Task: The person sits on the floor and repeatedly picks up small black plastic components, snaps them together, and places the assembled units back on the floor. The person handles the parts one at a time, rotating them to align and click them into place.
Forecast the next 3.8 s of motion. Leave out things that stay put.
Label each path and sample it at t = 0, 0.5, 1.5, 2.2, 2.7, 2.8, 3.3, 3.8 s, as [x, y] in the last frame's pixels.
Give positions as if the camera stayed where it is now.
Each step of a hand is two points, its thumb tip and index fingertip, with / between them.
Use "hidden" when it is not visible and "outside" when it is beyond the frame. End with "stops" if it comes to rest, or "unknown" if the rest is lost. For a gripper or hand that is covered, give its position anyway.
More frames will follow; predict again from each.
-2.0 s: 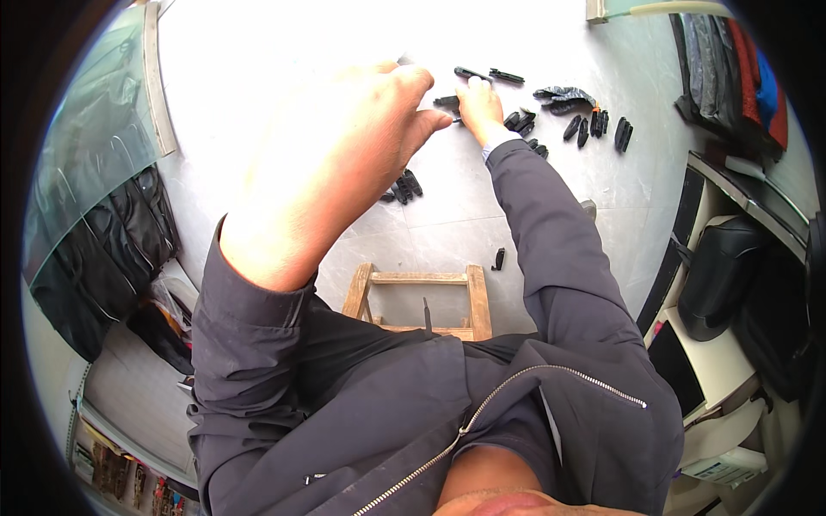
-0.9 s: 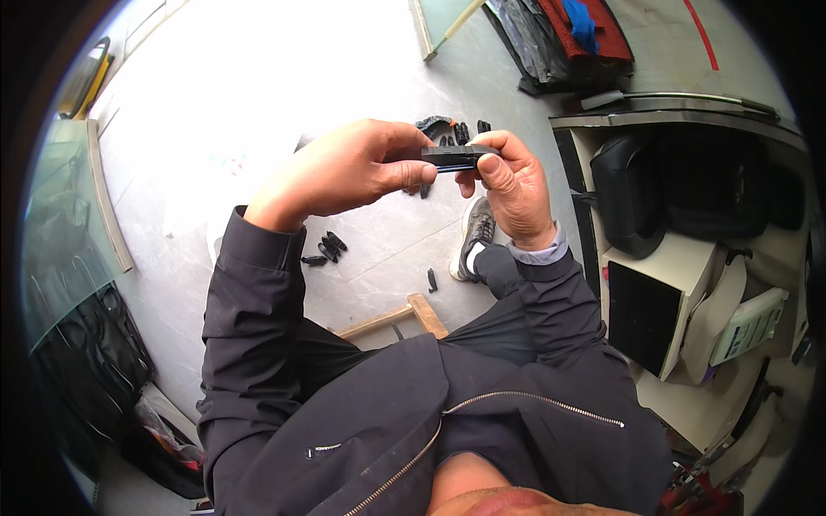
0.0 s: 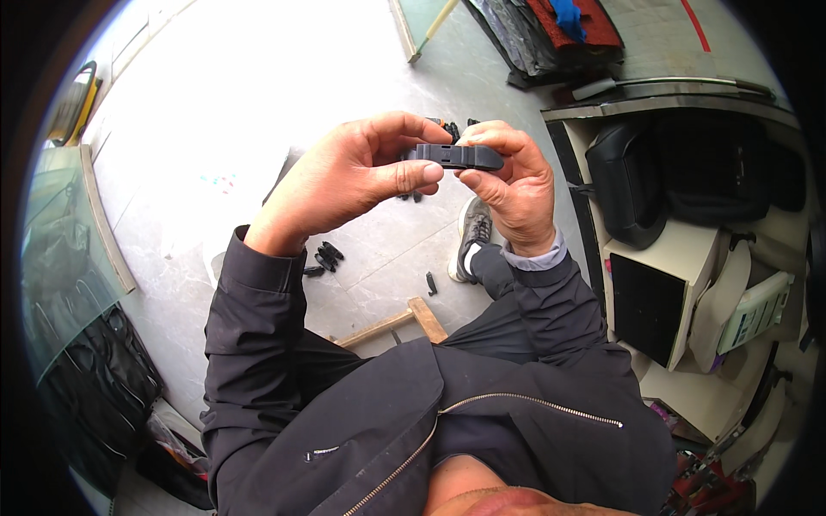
left hand: [438, 173]/[446, 145] [438, 168]/[450, 155] [445, 191]/[455, 177] [429, 173]/[444, 147] [436, 173]/[435, 137] [443, 174]/[437, 138] [435, 169]/[420, 149] [431, 169]/[418, 150]
right hand: [459, 182]/[472, 141] [457, 178]/[472, 142] [438, 187]/[454, 156] [447, 190]/[460, 156] [457, 177]/[474, 146] [461, 174]/[478, 143] [459, 172]/[485, 133] [466, 172]/[489, 137]

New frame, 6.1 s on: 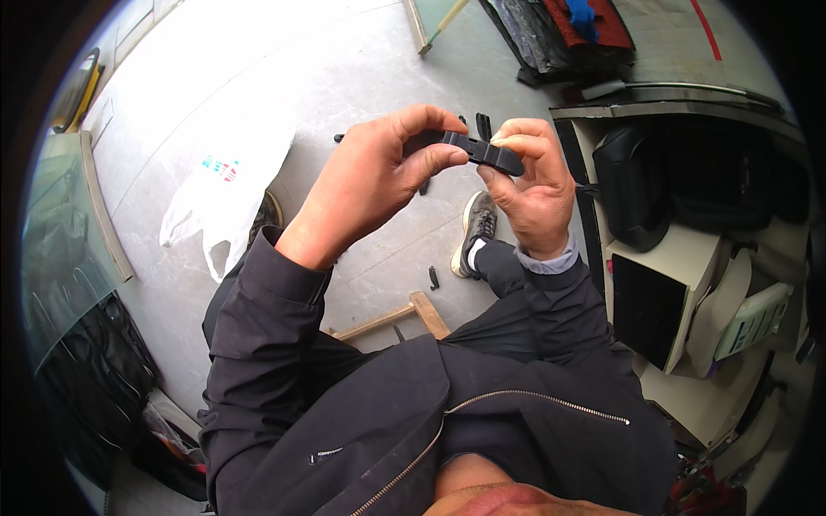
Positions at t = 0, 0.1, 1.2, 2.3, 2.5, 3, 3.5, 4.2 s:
black plastic clip with tapered end: [475, 150] [470, 145] [490, 183] [482, 153] [477, 148] stops
left hand: [460, 158]/[455, 135] [460, 157]/[454, 134] [455, 153]/[450, 135] [409, 181]/[400, 167] [410, 186]/[403, 170] [414, 186]/[407, 171] [405, 188]/[396, 173] [404, 192]/[397, 175]
right hand: [476, 171]/[496, 150] [475, 172]/[495, 147] [522, 140]/[506, 110] [478, 157]/[478, 153] [472, 157]/[473, 154] [475, 159]/[477, 163] [417, 185]/[429, 184] [411, 175]/[423, 171]

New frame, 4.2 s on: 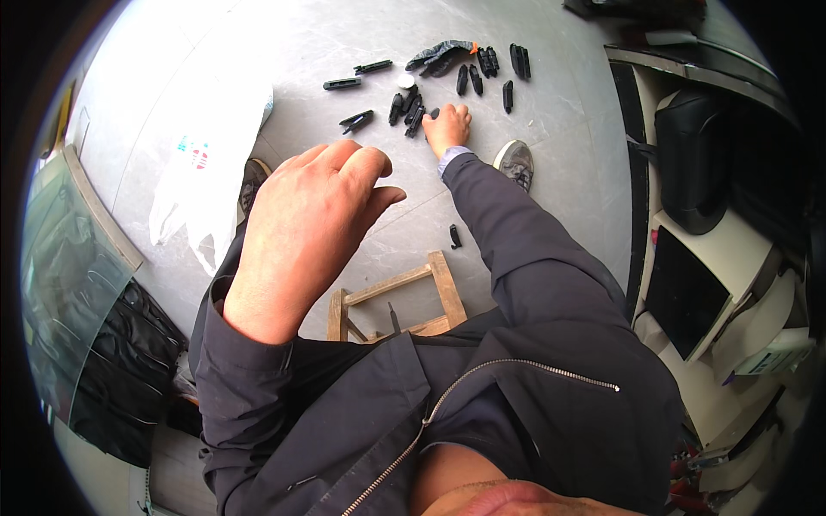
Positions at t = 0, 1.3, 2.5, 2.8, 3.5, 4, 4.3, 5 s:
small black plastic clip: [434, 115] [509, 88] [516, 107] stops
black slotted plastic clip: [342, 84] [342, 84] [342, 84] [342, 84] [336, 99] [363, 134] [341, 276] [377, 278]
left hand: [383, 197]/[369, 175] [389, 198]/[376, 176] [377, 251]/[353, 238] [405, 313]/[388, 301] [377, 282]/[369, 275] [340, 202]/[316, 181] [336, 232]/[337, 197] [346, 185]/[389, 120]
right hand: [428, 118]/[444, 112] [498, 94]/[511, 88] [435, 93]/[442, 87] [356, 138]/[355, 132] [353, 103]/[357, 93] [398, 122]/[400, 102] [371, 235]/[373, 212] [354, 253]/[380, 213]

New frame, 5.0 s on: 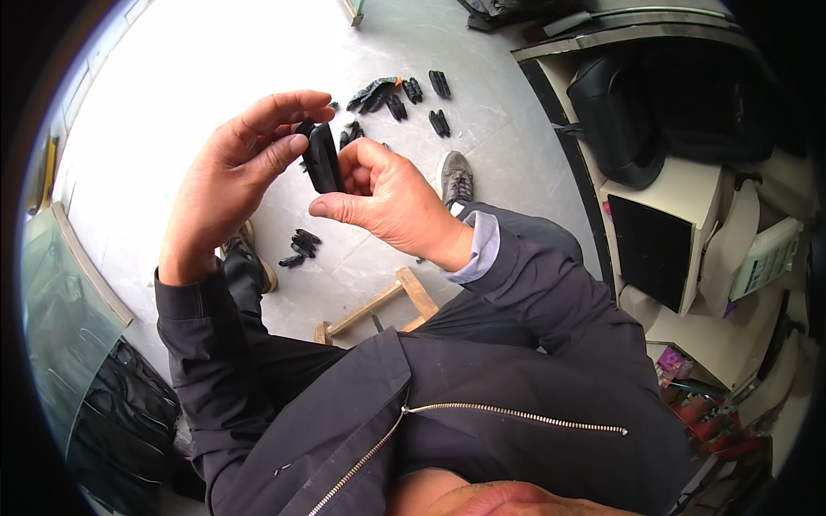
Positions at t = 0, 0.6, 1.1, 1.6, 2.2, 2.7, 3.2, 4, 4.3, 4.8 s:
black slotted plastic clip: [321, 157] [332, 134] [365, 125] [368, 118] [362, 118] [365, 109] [355, 101] [347, 97] [342, 104] [341, 102]
left hand: [304, 140]/[326, 101] [312, 119]/[328, 92] [293, 108]/[307, 91] [265, 84]/[302, 90] [270, 93]/[292, 87] [293, 89]/[305, 92] [307, 84]/[312, 109] [337, 111]/[338, 107] [355, 132]/[357, 114] [361, 128]/[363, 108]
right hand: [315, 207]/[331, 181] [337, 182]/[349, 137] [326, 177]/[340, 142] [334, 169]/[344, 134] [330, 164]/[347, 133] [338, 167]/[348, 122] [357, 132]/[358, 124] [381, 109]/[369, 104] [364, 134]/[368, 113] [367, 127]/[374, 116]

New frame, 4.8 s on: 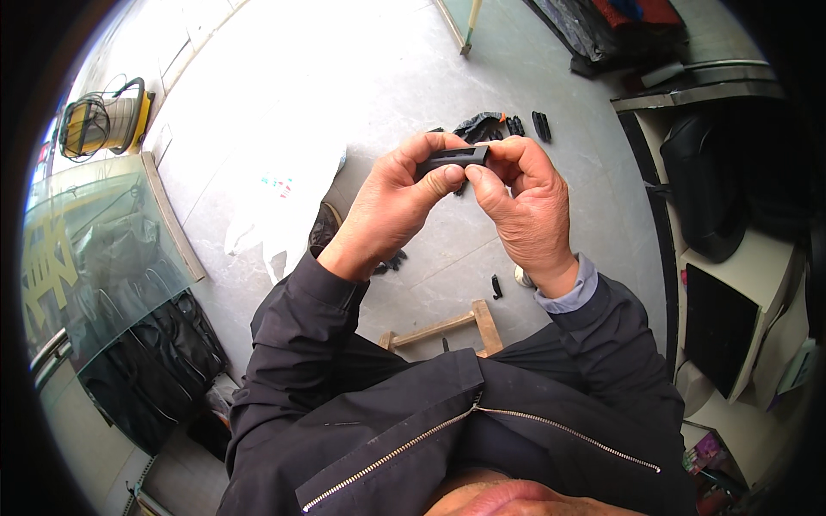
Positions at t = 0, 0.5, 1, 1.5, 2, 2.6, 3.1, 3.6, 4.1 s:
black slotted plastic clip: [453, 160] [454, 158] [453, 158] [453, 158] [452, 165] [449, 168] [444, 163] [442, 167] [434, 159]
left hand: [465, 169]/[469, 150] [456, 164]/[466, 148] [448, 165]/[456, 148] [442, 167]/[454, 149] [434, 171]/[448, 151] [434, 176]/[445, 150] [431, 178]/[436, 142] [430, 181]/[435, 152] [436, 177]/[437, 141]
right hand: [471, 170]/[478, 161] [466, 167]/[475, 158] [455, 174]/[475, 163] [449, 172]/[475, 164] [448, 177]/[472, 171] [442, 183]/[471, 171] [443, 192]/[465, 160] [451, 190]/[465, 158] [457, 179]/[466, 144]

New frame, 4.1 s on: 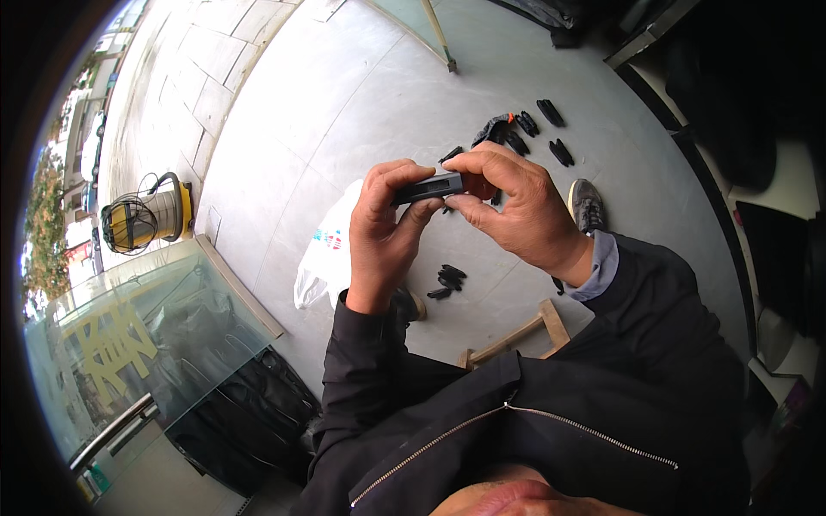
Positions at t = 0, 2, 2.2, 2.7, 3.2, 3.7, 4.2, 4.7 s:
black slotted plastic clip: [429, 188] [408, 191] [408, 192] [409, 193] [472, 152] [578, 113] [562, 110] [552, 111]
left hand: [440, 203]/[427, 172] [436, 194]/[421, 146] [434, 194]/[422, 146] [431, 196]/[424, 149] [446, 199]/[433, 160] [456, 218]/[450, 190] [484, 275]/[480, 249] [484, 281]/[480, 256]
right hand: [454, 200]/[447, 168] [462, 195]/[460, 171] [461, 196]/[459, 171] [458, 199]/[455, 175] [496, 162]/[503, 147] [582, 120]/[591, 118] [567, 117]/[573, 116] [469, 141]/[468, 136]

